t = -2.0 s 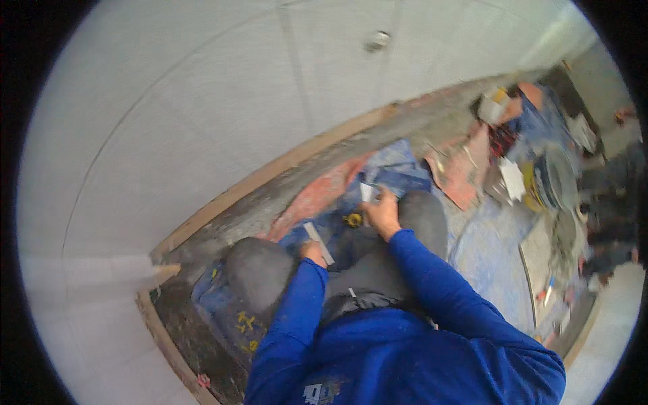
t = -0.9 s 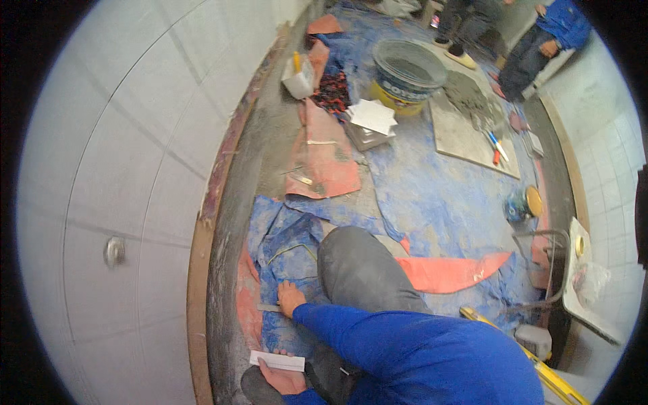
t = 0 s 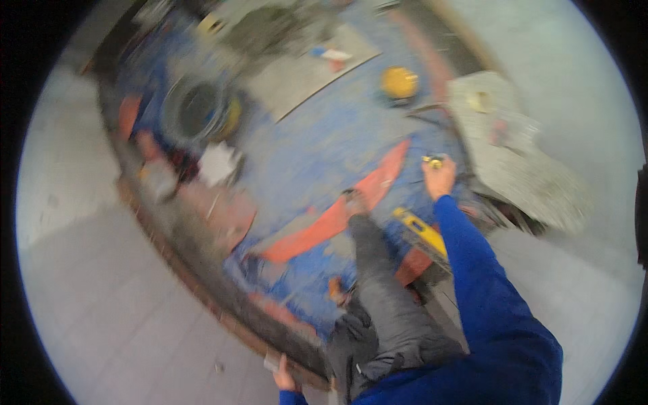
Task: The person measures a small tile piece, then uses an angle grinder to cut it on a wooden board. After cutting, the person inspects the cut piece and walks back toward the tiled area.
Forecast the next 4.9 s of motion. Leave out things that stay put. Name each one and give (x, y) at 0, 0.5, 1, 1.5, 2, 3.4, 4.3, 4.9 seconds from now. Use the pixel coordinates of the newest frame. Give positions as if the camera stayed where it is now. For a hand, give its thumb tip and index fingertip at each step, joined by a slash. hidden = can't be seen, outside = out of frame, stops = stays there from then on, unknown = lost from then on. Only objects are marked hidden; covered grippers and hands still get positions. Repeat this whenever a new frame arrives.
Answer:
small white tile strip: (273, 363) (235, 265) (230, 237) (220, 244) (214, 218) (429, 107) outside outside
yellow and black tape measure: (433, 163) (352, 236) (329, 244) (323, 241) (321, 242) (455, 134) stops
left hand: (280, 354)/(283, 353) (241, 256)/(247, 262) (242, 237)/(235, 236) (227, 249)/(220, 249) (217, 222)/(214, 223) (439, 121)/(432, 123) outside unknown
right hand: (420, 167)/(437, 161) (343, 241)/(352, 222) (313, 248)/(322, 229) (304, 247)/(310, 229) (301, 246)/(308, 229) (472, 145)/(474, 147) (435, 106)/(439, 110) outside

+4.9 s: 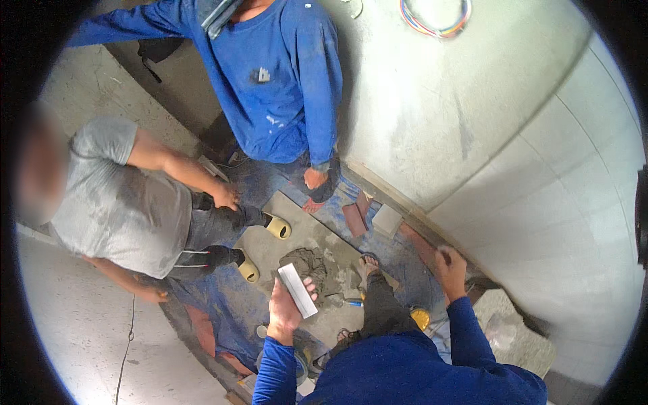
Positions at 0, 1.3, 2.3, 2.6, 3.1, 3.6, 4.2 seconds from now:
small white tile strip: (298, 291) (328, 244) (447, 300) (451, 305) (439, 282) (378, 239) (306, 208)
roll of masking tape: hidden hidden (468, 296) (471, 299) (467, 264) (408, 226) (337, 195)
left hand: (274, 278)/(297, 271) (314, 250)/(325, 245) (446, 293)/(443, 293) (452, 292)/(448, 293) (448, 278)/(440, 269) (394, 237)/(393, 238) (322, 204)/(322, 204)
right hand: (439, 255)/(442, 248) (451, 185)/(455, 183) (462, 298)/(466, 296) (474, 302)/(471, 301) (479, 257)/(471, 258) (401, 242)/(399, 235) (343, 208)/(341, 191)

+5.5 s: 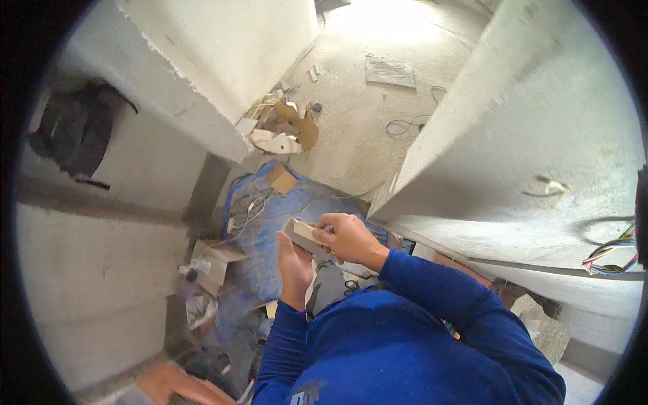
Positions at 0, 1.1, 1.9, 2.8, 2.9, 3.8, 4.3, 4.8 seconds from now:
small white tile strip: (306, 239) (277, 186) (249, 189) (263, 195) (266, 195) (282, 173) (296, 182) (311, 201)
roll of masking tape: (326, 235) (304, 207) (303, 220) (310, 228) (311, 227) (312, 239) (416, 303) (443, 308)
left hand: (277, 234)/(299, 221) (270, 179)/(283, 181) (216, 171)/(232, 172) (237, 166)/(250, 170) (241, 164)/(255, 169) (279, 159)/(283, 163) (302, 159)/(308, 168) (414, 242)/(403, 246)
right hand: (317, 235)/(321, 236) (275, 187)/(287, 193) (282, 207)/(297, 199) (296, 214)/(303, 211) (292, 213)/(297, 217) (314, 218)/(313, 226) (412, 311)/(425, 314) (450, 316)/(444, 320)

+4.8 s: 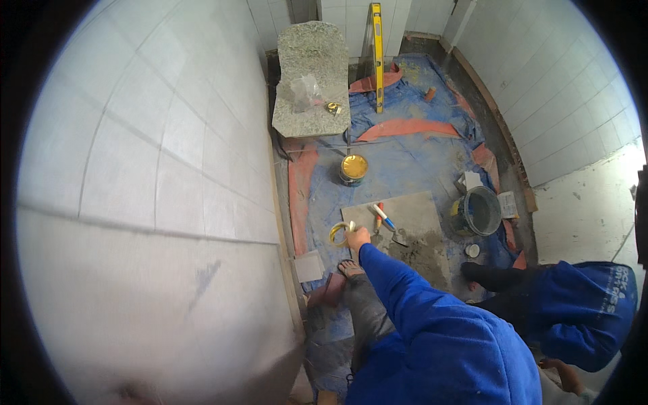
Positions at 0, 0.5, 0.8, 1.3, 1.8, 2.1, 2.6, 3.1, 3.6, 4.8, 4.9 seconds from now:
small white tile strip: outside outside outside outside outside outside outside (199, 375) (223, 401) hidden hidden
roll of masking tape: (340, 235) (313, 114) (313, 114) (313, 114) hidden hidden hidden hidden hidden hidden hidden
scored wooden board: (181, 357) (181, 357) (181, 357) (181, 357) (181, 357) (181, 357) (181, 357) (184, 353) (205, 379) hidden hidden
left hand: (297, 362)/(306, 360) (293, 355)/(302, 354) outside outside outside outside outside (202, 371)/(202, 374) (223, 397)/(227, 399) (214, 381)/(219, 380) (216, 384)/(221, 382)
right hand: (343, 231)/(351, 231) (312, 248)/(312, 246) (340, 355)/(337, 348) outside outside outside (200, 400)/(204, 395) (176, 335)/(169, 325) (201, 365)/(203, 359) (210, 306)/(211, 296) (210, 306)/(211, 297)

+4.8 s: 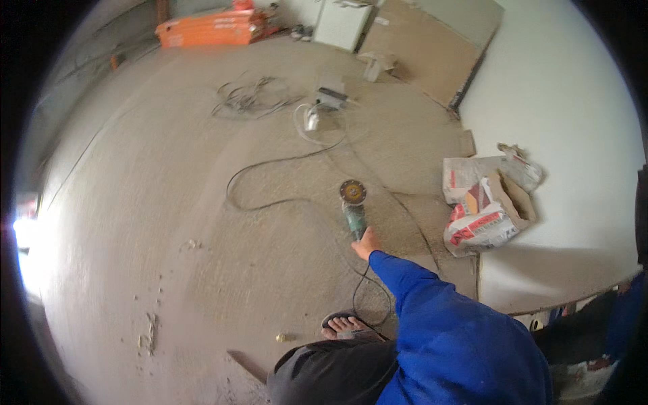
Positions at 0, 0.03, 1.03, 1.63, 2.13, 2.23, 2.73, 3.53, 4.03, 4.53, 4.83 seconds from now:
green angle grinder: (354, 211) (352, 210) (222, 330) (221, 334) (214, 335) (218, 348) outside outside outside outside outside
left hand: (237, 392)/(241, 390) (236, 398)/(241, 396) outside (252, 404)/outside (230, 396)/outside (222, 377)/(226, 382) (203, 402)/(207, 388) outside outside outside outside
right hand: (353, 242)/(367, 228) (353, 242)/(367, 228) (261, 316)/(242, 305) (254, 323)/(231, 309) (248, 326)/(230, 309) (245, 339)/(229, 323) (249, 398)/(231, 377) (257, 401)/(235, 380) outside outside outside/(226, 397)

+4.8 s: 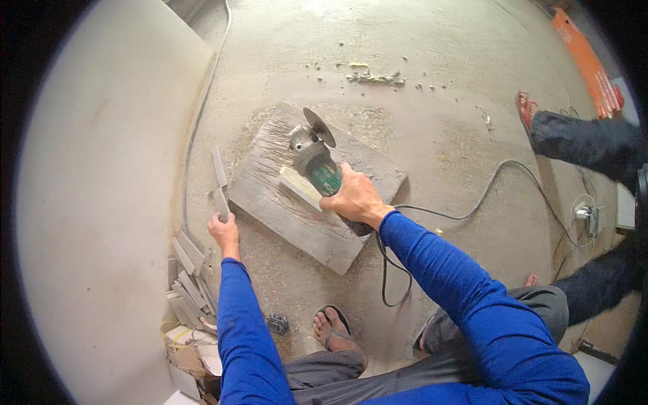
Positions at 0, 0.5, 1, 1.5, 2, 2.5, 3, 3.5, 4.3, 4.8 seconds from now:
green angle grinder: (321, 169) (325, 173) (315, 185) (281, 193) (280, 193) (281, 193) (281, 193) (285, 195) (294, 204) (303, 211)
grey tile offcut: (221, 204) (287, 203) (291, 205) hidden hidden hidden hidden hidden hidden hidden
left hand: (232, 216)/(220, 212) (288, 219)/(277, 200) (292, 219)/(285, 201) (288, 220)/(282, 213) stops
right hand: (326, 202)/(342, 177) (333, 206)/(348, 179) (328, 218)/(340, 192) (295, 225)/(306, 200) (293, 224)/(304, 199) (291, 222)/(305, 198) (291, 222)/(305, 198) (294, 226)/(308, 201) (308, 235)/(320, 208) (315, 241)/(328, 216)

